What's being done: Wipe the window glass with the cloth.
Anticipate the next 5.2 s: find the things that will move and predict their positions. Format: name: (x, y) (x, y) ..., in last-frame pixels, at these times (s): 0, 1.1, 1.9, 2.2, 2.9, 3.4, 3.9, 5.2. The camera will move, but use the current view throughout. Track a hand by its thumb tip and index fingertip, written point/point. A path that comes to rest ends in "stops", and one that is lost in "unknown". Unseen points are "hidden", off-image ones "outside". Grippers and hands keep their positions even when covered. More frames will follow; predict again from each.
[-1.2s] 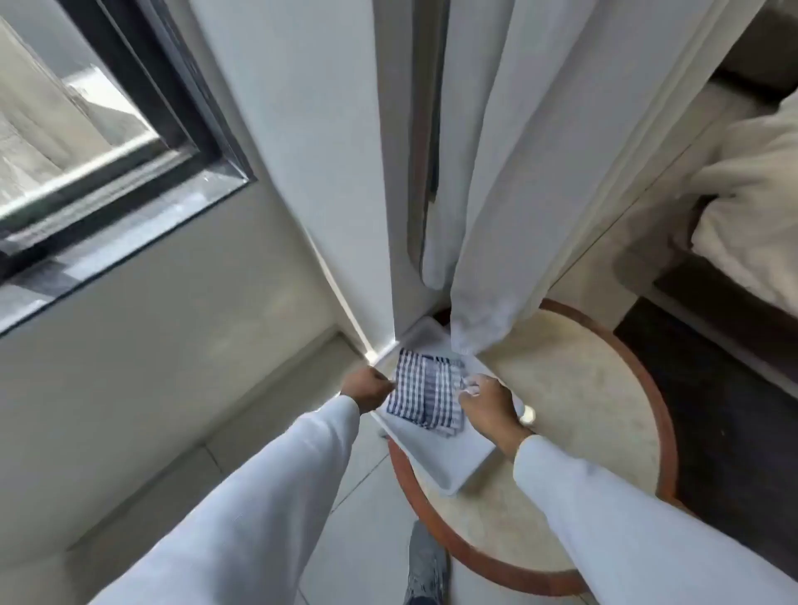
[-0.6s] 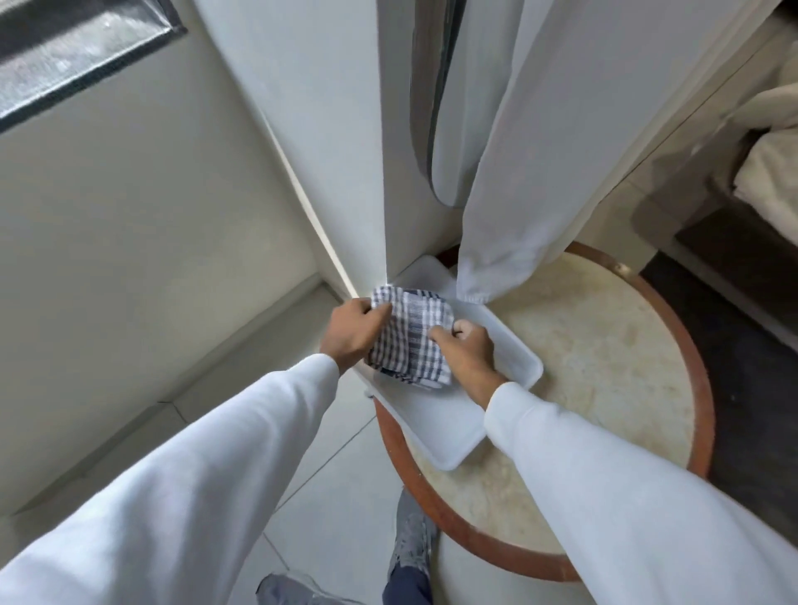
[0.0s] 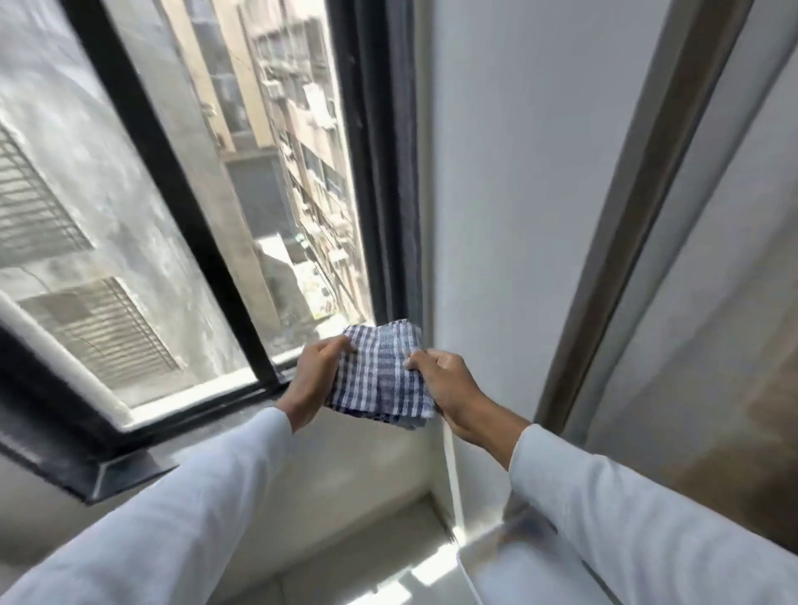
blue and white checkered cloth: (382, 373) outside outside outside outside outside outside (280, 43)
left hand: (353, 347)/(351, 360) outside outside outside outside outside outside (121, 66)/outside
right hand: (407, 364)/(400, 375) outside outside outside outside outside outside (248, 60)/(252, 5)

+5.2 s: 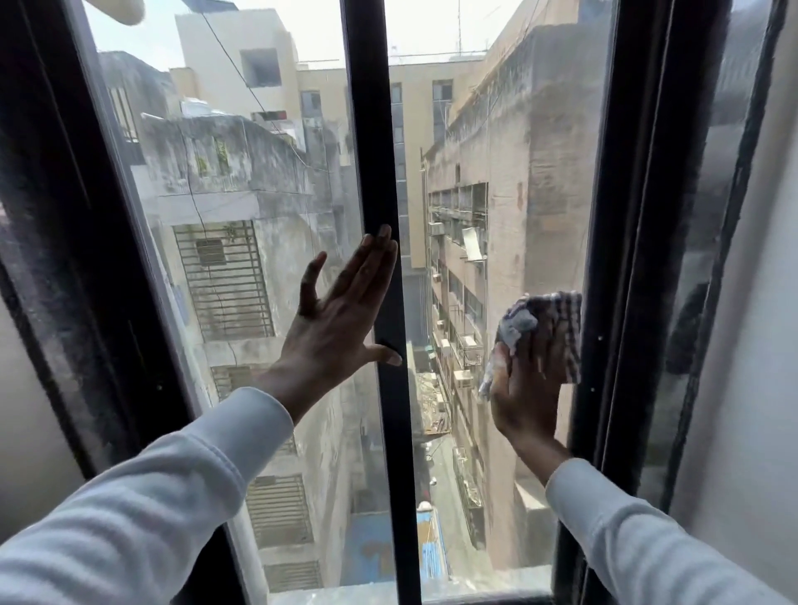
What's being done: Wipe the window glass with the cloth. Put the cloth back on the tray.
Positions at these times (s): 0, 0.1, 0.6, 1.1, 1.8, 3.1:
blue and white checkered cloth: (539, 337) (488, 357) (463, 282) (522, 285) (473, 367) outside
left hand: (402, 360)/(383, 242) (402, 360)/(383, 241) (398, 360)/(382, 244) (396, 359)/(377, 243) (419, 301)/(471, 343) outside
right hand: (503, 345)/(518, 303) (458, 383)/(450, 342) (451, 316)/(435, 273) (500, 315)/(503, 272) (526, 340)/(475, 338) outside

